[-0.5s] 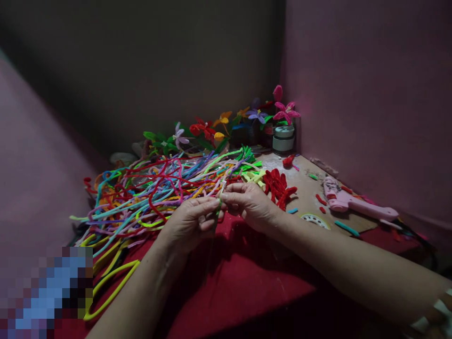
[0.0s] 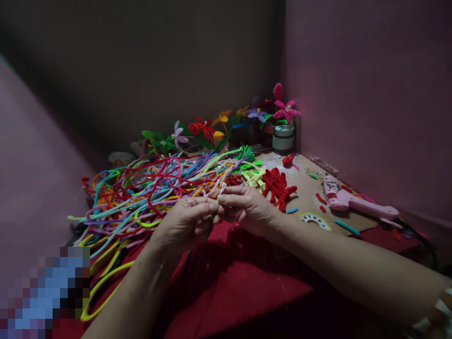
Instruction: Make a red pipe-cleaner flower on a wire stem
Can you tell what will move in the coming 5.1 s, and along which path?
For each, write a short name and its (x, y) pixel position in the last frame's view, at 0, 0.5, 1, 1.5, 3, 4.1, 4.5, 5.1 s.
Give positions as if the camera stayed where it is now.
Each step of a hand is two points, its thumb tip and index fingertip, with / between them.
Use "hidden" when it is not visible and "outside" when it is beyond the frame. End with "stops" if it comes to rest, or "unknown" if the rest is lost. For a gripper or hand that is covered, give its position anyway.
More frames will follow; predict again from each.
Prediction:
wire stem with green and white tip: (218, 201) (217, 204) (220, 199) (223, 201) (222, 200) (215, 201) (217, 200) (206, 199)
left hand: (221, 207)/(220, 217) (223, 215)/(216, 227) (222, 207)/(224, 218) (226, 206)/(226, 217) (226, 206)/(225, 216) (217, 196)/(215, 202) (218, 197)/(216, 205) (202, 189)/(201, 192)
right hand: (220, 200)/(217, 202) (219, 205)/(228, 204) (221, 198)/(222, 200) (221, 194)/(225, 203) (221, 197)/(225, 203) (218, 208)/(218, 209) (219, 206)/(220, 209) (221, 200)/(217, 204)

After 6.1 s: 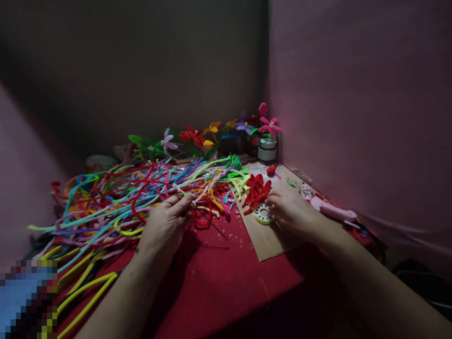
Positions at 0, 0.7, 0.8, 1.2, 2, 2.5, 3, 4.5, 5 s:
wire stem with green and white tip: (194, 206) (194, 200) (193, 201) (196, 202) (199, 203) (199, 202) (202, 202) (206, 201) (203, 207)
red pipe-cleaner petal: hidden hidden hidden (252, 184) (253, 167) (244, 177) (272, 179) (227, 195) (220, 199)
left hand: (197, 198)/(194, 198) (200, 197)/(202, 198) (201, 196)/(200, 198) (201, 197)/(201, 201) (202, 200)/(201, 202) (208, 202)/(209, 204) (210, 203)/(210, 207) (211, 202)/(216, 206) (217, 209)/(217, 213)
right hand: (271, 208)/(266, 210) (250, 171)/(243, 172) (253, 172)/(245, 172) (251, 175)/(251, 171) (258, 156)/(257, 152) (255, 173)/(254, 168) (269, 169)/(261, 168) (232, 196)/(228, 190) (227, 199)/(221, 193)

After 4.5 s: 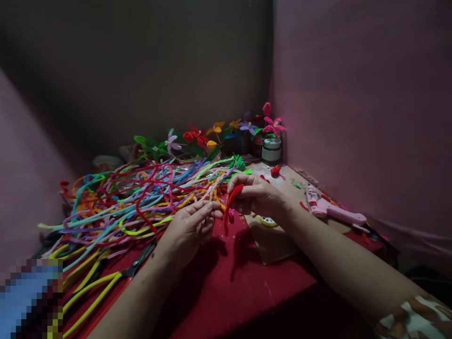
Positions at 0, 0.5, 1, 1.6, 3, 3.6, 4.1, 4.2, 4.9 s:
wire stem with green and white tip: (210, 202) (207, 209) (210, 209) (209, 208) (205, 208) (201, 207) (203, 207) (201, 206) (194, 202)
red pipe-cleaner petal: (232, 197) (224, 200) (225, 200) (225, 190) (225, 189) (223, 189) (225, 186) (224, 185) (214, 184)
pink hot glue gun: (325, 207) (325, 207) (325, 207) (325, 207) (325, 207) (325, 207) (322, 206) (322, 204) (305, 191)
left hand: (216, 204)/(220, 207) (221, 211)/(221, 215) (223, 212)/(221, 219) (220, 209)/(222, 218) (222, 209)/(220, 216) (219, 206)/(214, 210) (220, 208)/(214, 209) (219, 207)/(213, 207) (213, 204)/(210, 205)
right hand: (236, 197)/(232, 191) (232, 201)/(225, 195) (228, 197)/(228, 192) (220, 202)/(220, 203) (219, 197)/(227, 208) (219, 201)/(221, 206) (333, 211)/(321, 196) (332, 212)/(321, 197) (299, 210)/(290, 203)

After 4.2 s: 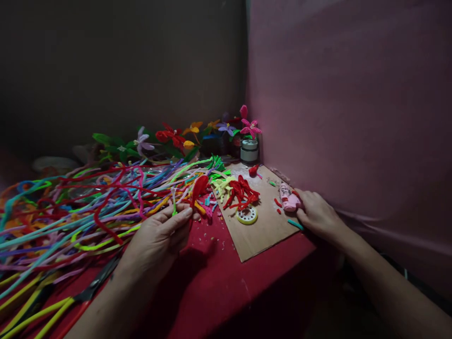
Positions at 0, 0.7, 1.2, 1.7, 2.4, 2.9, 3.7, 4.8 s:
wire stem with green and white tip: (174, 211) (166, 207) (145, 212) (148, 213) stops
red pipe-cleaner petal: (199, 187) (189, 186) (169, 184) (172, 185) stops
pink hot glue gun: (292, 201) (274, 189) (205, 182) (211, 200) (209, 203) (207, 204) (211, 203) (206, 208)
left hand: (194, 210)/(188, 211) (187, 207)/(184, 209) (170, 202)/(168, 203) (172, 202)/(171, 205) stops
right hand: (301, 207)/(292, 194) (270, 208)/(263, 201) (219, 203)/(208, 187) (223, 219)/(213, 207) (221, 222)/(212, 211) (220, 222)/(209, 210) (223, 223)/(215, 214) (219, 232)/(211, 218)

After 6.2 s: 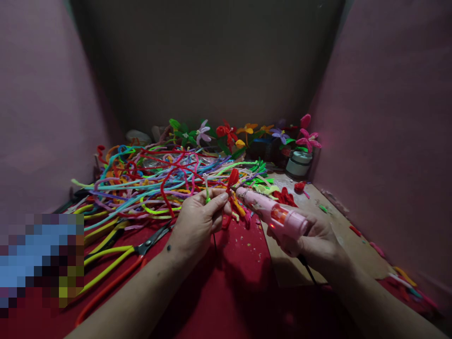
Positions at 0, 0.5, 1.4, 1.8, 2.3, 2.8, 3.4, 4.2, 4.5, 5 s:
wire stem with green and white tip: (208, 199) (206, 198) (213, 199) (222, 206) (227, 210) (235, 201) (248, 215) (251, 218) stops
red pipe-cleaner petal: (233, 178) (232, 177) (240, 180) (254, 186) (263, 194) (264, 199) (271, 206) (274, 213) stops
pink hot glue gun: (278, 213) (279, 213) (357, 241) (359, 244) (361, 247) stops
left hand: (231, 194)/(229, 200) (231, 193)/(229, 198) (237, 198)/(235, 203) (244, 203)/(243, 214) (249, 212)/(250, 220) (243, 203)/(244, 211) (253, 217)/(252, 223) (255, 223)/(259, 228) (257, 224)/(260, 228) (253, 232)/(263, 230)
right hand: (278, 238)/(262, 211) (278, 237)/(268, 226) (372, 253)/(354, 236) (338, 236)/(323, 225) (264, 200)/(259, 189) (270, 199)/(267, 197) (269, 210)/(268, 207) (267, 216)/(273, 212) (268, 214)/(272, 212) (267, 219)/(269, 216)

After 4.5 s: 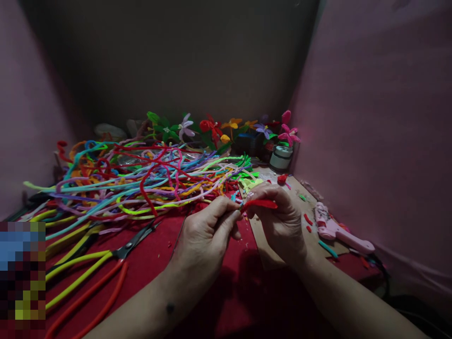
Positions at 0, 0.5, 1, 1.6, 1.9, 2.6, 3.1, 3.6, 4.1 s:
wire stem with green and white tip: (237, 208) (237, 209) (231, 205) (230, 211) (230, 210) (226, 210) (219, 211) stops
red pipe-cleaner petal: (258, 203) (257, 207) (239, 192) (221, 179) (222, 180) (213, 176) (201, 171) (205, 172) (206, 174)
left hand: (242, 215)/(245, 219) (238, 223)/(247, 220) (233, 206)/(239, 212) (232, 198)/(238, 201) (235, 201)/(236, 207) (229, 202)/(224, 202) (218, 192)/(214, 188) (223, 195)/(217, 191) (223, 196)/(218, 194)
right hand: (252, 205)/(255, 202) (251, 210)/(253, 206) (255, 207)/(262, 192) (229, 216)/(227, 226) (230, 217)/(229, 230) (232, 213)/(227, 223) (281, 196)/(280, 197) (281, 194)/(275, 197) (285, 205)/(281, 209)

